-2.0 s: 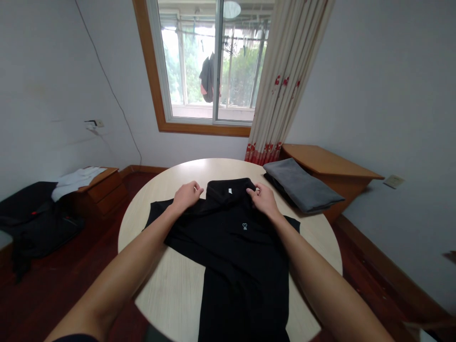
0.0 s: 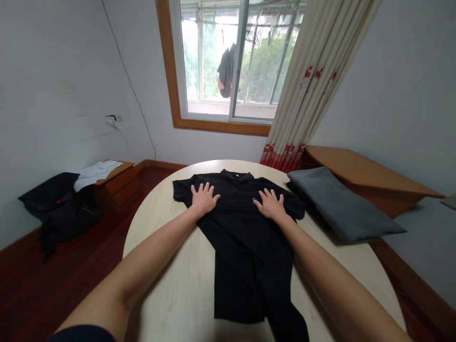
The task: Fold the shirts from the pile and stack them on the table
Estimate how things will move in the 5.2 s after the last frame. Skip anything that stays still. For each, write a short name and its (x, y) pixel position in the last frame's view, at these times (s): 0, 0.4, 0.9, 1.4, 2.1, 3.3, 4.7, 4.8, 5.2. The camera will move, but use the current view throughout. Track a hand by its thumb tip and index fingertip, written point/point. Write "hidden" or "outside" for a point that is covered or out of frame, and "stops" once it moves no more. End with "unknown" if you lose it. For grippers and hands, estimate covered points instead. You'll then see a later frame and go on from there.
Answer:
black polo shirt: (244, 230) (242, 231) (242, 226) (239, 218) (240, 222) (243, 269) (235, 243) stops
left hand: (220, 195)/(215, 188) (236, 247)/(233, 240) (234, 252)/(233, 243) (218, 230)/(218, 227) (222, 245)/(222, 245) (203, 242)/(200, 246) (196, 198)/(188, 189) (196, 195)/(184, 189) (217, 192)/(208, 184)
right hand: (254, 199)/(259, 192) (252, 237)/(254, 223) (256, 235)/(256, 222) (265, 226)/(262, 219) (263, 243)/(259, 241) (307, 264)/(306, 264) (275, 205)/(284, 198) (275, 204)/(285, 200) (253, 193)/(260, 188)

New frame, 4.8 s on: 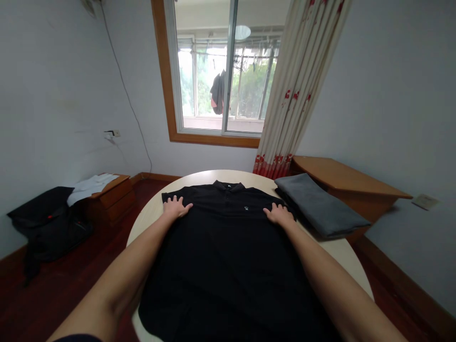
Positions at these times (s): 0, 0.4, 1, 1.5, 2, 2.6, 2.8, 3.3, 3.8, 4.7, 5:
black polo shirt: (228, 247) (227, 246) (227, 229) (228, 233) (230, 234) (228, 237) (227, 239) (228, 241) (228, 234) (230, 249) (232, 263)
left hand: (193, 202)/(181, 197) (212, 198)/(204, 192) (214, 187)/(205, 182) (217, 203)/(213, 196) (215, 243)/(215, 227) (181, 315)/(188, 281) (178, 299)/(178, 291) (162, 310)/(157, 311) (215, 231)/(212, 222) (209, 246)/(206, 231) (210, 267)/(205, 246)
right hand: (265, 208)/(274, 205) (245, 199)/(251, 195) (245, 187)/(251, 184) (242, 204)/(247, 199) (248, 224)/(253, 216) (273, 252)/(269, 244) (286, 269)/(279, 261) (288, 289)/(281, 266) (246, 231)/(249, 220) (253, 247)/(257, 234) (257, 266)/(262, 248)

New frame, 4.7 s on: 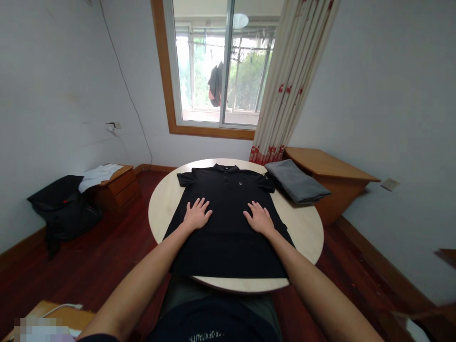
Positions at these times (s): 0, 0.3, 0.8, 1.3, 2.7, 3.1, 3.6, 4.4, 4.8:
left hand: (212, 210)/(209, 202) (213, 222)/(209, 211) (210, 197)/(205, 190) (200, 185)/(197, 180) (218, 176)/(214, 172) (200, 175)/(195, 172) (179, 181)/(170, 181) (207, 179)/(203, 176) (206, 176)/(200, 172)
right hand: (245, 211)/(248, 204) (247, 222)/(252, 212) (245, 198)/(249, 192) (256, 190)/(257, 184) (234, 177)/(239, 174) (237, 179)/(241, 176) (236, 190)/(237, 187) stops

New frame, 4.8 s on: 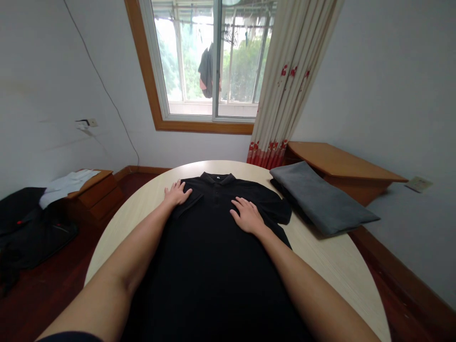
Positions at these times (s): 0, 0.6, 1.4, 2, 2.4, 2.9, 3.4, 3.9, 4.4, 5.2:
black polo shirt: (217, 242) (217, 242) (218, 244) (218, 244) (217, 244) (217, 244) (217, 244) (218, 236) (222, 229) (222, 237)
left hand: (191, 188)/(184, 182) (202, 197)/(198, 189) (207, 204)/(206, 198) (207, 205)/(206, 198) (207, 205)/(206, 198) (207, 205)/(206, 198) (202, 198)/(197, 188) (201, 190)/(194, 181) unknown
right hand: (231, 210)/(232, 201) (249, 195)/(250, 194) (274, 200)/(276, 188) (246, 208)/(247, 198) (249, 202)/(251, 197) (248, 204)/(252, 196) (241, 197)/(246, 187) (242, 191)/(246, 185) (246, 185)/(251, 179) (235, 208)/(240, 200)

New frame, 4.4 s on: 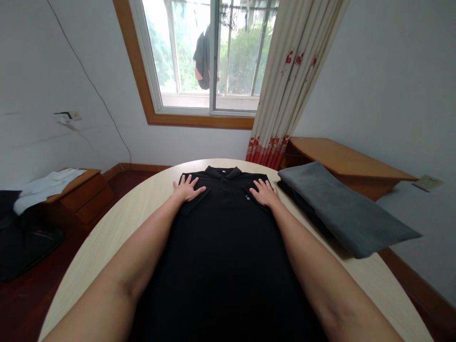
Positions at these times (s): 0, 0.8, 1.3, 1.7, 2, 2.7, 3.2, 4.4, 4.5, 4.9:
black polo shirt: (224, 239) (224, 254) (224, 254) (224, 254) (224, 254) (225, 261) (233, 283) (240, 254) (241, 253) (242, 249)
right hand: (250, 188)/(254, 181) (240, 219)/(244, 208) (276, 256)/(278, 235) (240, 285)/(242, 253) (285, 284)/(284, 256) (290, 284)/(290, 258) (290, 283)/(289, 258) (223, 300)/(215, 273) (225, 300)/(215, 278) (229, 320)/(214, 287)

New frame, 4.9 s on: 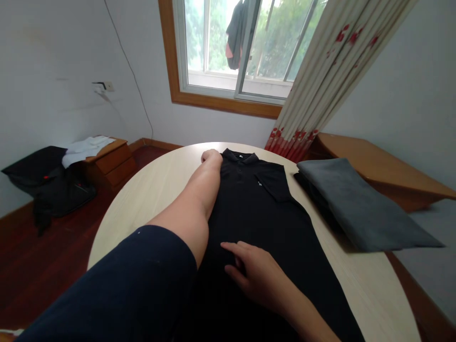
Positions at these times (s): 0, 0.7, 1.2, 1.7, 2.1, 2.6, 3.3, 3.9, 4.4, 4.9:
black polo shirt: (248, 227) (250, 222) (247, 219) (246, 211) (246, 211) (246, 211) (250, 218) (250, 222) stops
right hand: (230, 269)/(220, 245) (231, 294)/(215, 285) (236, 283)/(225, 272) (241, 267)/(231, 248) (250, 245)/(242, 238) (265, 229)/(260, 225) (239, 316)/(230, 284) (246, 337)/(228, 308) (244, 261)/(242, 255) (269, 232)/(263, 231)

